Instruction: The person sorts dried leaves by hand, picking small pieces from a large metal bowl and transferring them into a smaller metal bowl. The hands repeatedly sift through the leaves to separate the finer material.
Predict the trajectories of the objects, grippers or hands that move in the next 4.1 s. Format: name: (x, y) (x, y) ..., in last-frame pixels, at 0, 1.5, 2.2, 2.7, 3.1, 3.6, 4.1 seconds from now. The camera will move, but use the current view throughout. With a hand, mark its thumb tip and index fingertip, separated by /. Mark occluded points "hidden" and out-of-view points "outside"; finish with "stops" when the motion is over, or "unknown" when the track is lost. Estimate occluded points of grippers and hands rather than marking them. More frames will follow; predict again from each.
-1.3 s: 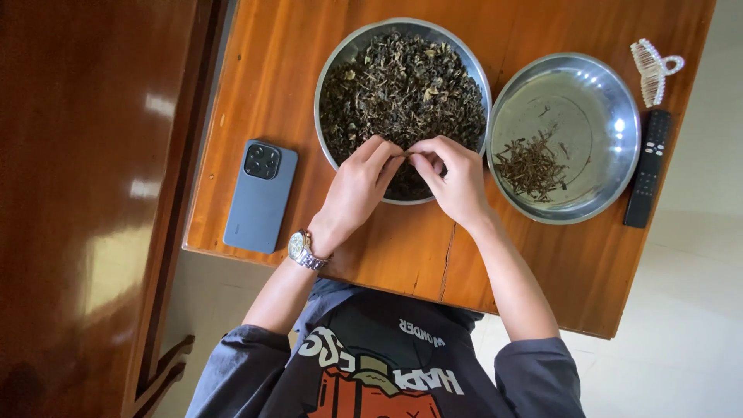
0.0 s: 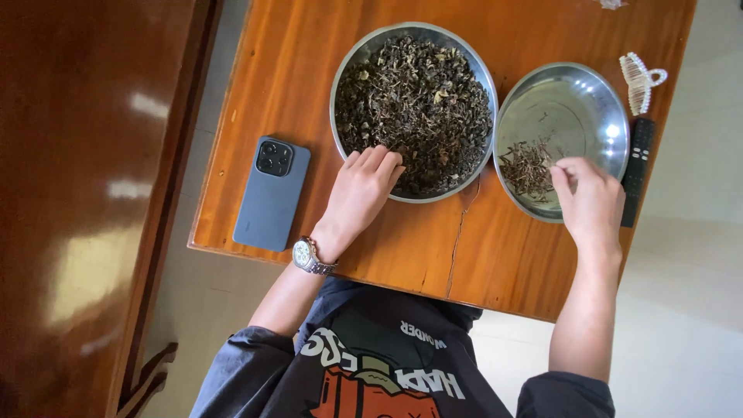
left hand: (400, 162)/(394, 167) (395, 158)/(389, 157) (392, 134)/(400, 133) (386, 129)/(392, 130) (416, 148)/(403, 137) (410, 146)/(402, 141) (426, 150)/(427, 141)
right hand: (556, 169)/(557, 171) (520, 154)/(523, 153) (440, 143)/(439, 140) (439, 137)/(437, 134) (449, 141)/(449, 143) (458, 154)/(453, 150) (460, 159)/(460, 154)

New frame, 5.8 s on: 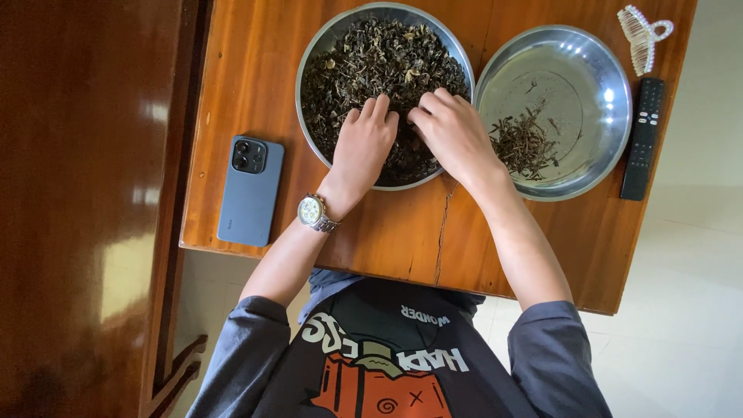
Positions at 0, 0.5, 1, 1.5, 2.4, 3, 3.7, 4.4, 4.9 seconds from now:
small dried leaf stem: hidden hidden (410, 125) (411, 128) (473, 159) (499, 148) hidden hidden hidden
left hand: (375, 138)/(385, 128) (379, 130)/(386, 127) (399, 124)/(401, 125) (408, 126)/(401, 127) (431, 157)/(429, 157) (397, 122)/(398, 122) (387, 109)/(391, 102) (416, 124)/(417, 124) (414, 116)/(414, 112)
right hand: (423, 119)/(418, 119) (417, 127)/(414, 124) (416, 125)/(417, 123) (416, 128)/(417, 127) (473, 160)/(474, 156) (504, 148)/(505, 148) (518, 140)/(524, 144) (431, 125)/(437, 115) (431, 118)/(431, 116)

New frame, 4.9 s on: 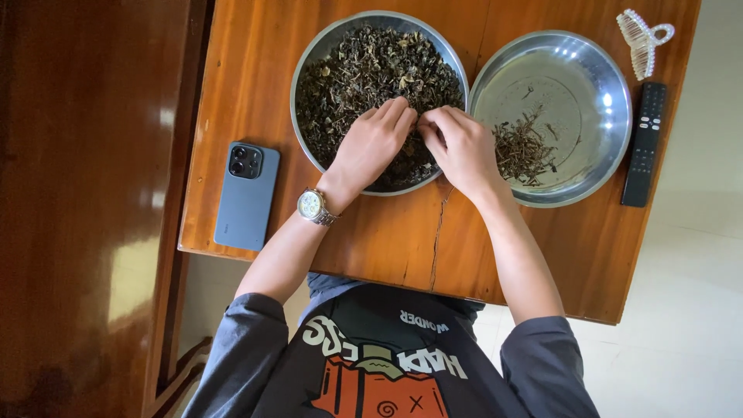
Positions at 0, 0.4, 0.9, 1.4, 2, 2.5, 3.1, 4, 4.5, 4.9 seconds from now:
left hand: (407, 121)/(407, 118) (414, 133)/(407, 127) (404, 127)/(406, 129) (417, 128)/(411, 136) (344, 108)/(343, 111) (333, 118)/(332, 120) (344, 126)/(341, 124) (366, 155)/(362, 156) (365, 143)/(360, 133) (353, 148)/(360, 130)
right hand: (423, 123)/(423, 122) (482, 133)/(483, 140) (502, 143)/(509, 151) (425, 130)/(424, 126) (468, 159)/(467, 156) (512, 183)/(513, 189) (495, 189)/(496, 187) (383, 147)/(383, 147) (498, 144)/(508, 148) (579, 160)/(588, 161)

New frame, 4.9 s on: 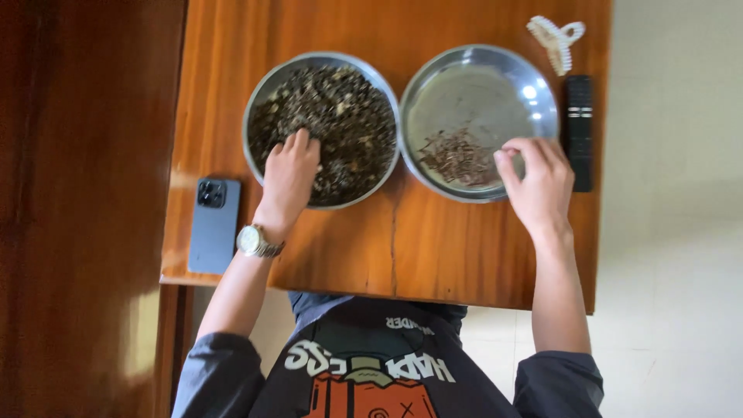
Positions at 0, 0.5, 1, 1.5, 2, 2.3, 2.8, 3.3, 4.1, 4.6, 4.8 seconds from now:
left hand: (310, 171)/(311, 154) (317, 158)/(313, 157) (224, 214)/(188, 204) (239, 220)/(191, 216) (242, 224)/(198, 222) (238, 223)/(200, 216) (298, 120)/(285, 120) (297, 113)/(295, 120) (313, 135)/(308, 133) (321, 131)/(319, 132) (339, 141)/(338, 140)
right hand: (500, 151)/(507, 151) (558, 141)/(584, 121) (567, 145)/(581, 129) (562, 149)/(581, 131) (559, 148)/(577, 131) (568, 151)/(581, 133) (571, 146)/(586, 136) (574, 140)/(591, 130) (414, 161)/(418, 144) (399, 180)/(402, 173) (397, 179)/(401, 173)

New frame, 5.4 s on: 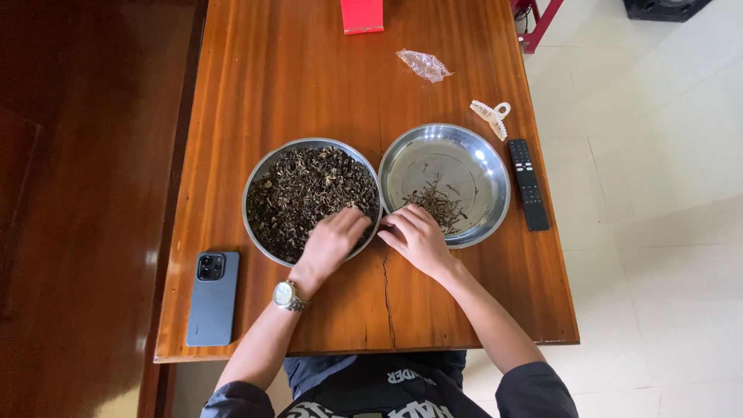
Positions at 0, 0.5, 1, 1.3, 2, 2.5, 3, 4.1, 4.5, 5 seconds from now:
left hand: (363, 226)/(365, 228) (373, 229)/(370, 230) (333, 216)/(329, 203) (311, 202)/(313, 195) (322, 211)/(311, 206) (319, 205)/(315, 207) (321, 200)/(321, 199) (312, 198)/(315, 195) (330, 207)/(324, 200) (333, 211)/(320, 207)
right hand: (381, 230)/(385, 225) (386, 225)/(389, 228) (421, 205)/(433, 218) (420, 208)/(429, 217) (422, 208)/(430, 218) (421, 209)/(430, 221) (420, 210)/(428, 223) (417, 207)/(419, 204) (410, 213)/(412, 213) (412, 213)/(413, 217)

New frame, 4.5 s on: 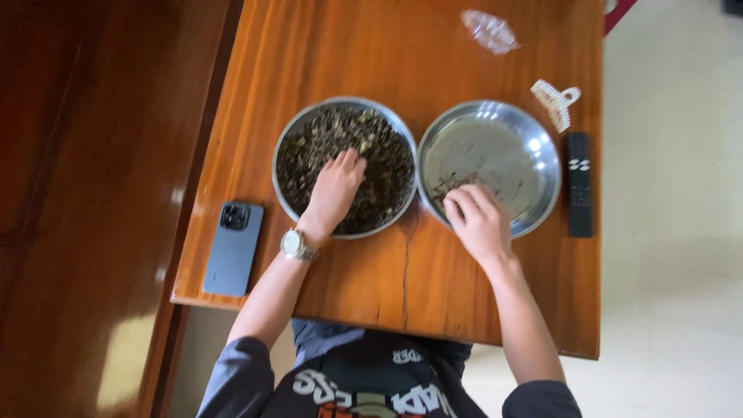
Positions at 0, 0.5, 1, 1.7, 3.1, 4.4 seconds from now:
left hand: (364, 178)/(358, 169) (366, 182)/(354, 177) (367, 181)/(368, 174) (422, 225)/(420, 220) (364, 176)/(364, 167) (367, 176)/(362, 177)
right hand: (447, 198)/(450, 199) (450, 198)/(450, 203) (449, 198)/(449, 205) (417, 224)/(425, 223) (445, 199)/(455, 211) (567, 181)/(578, 170)

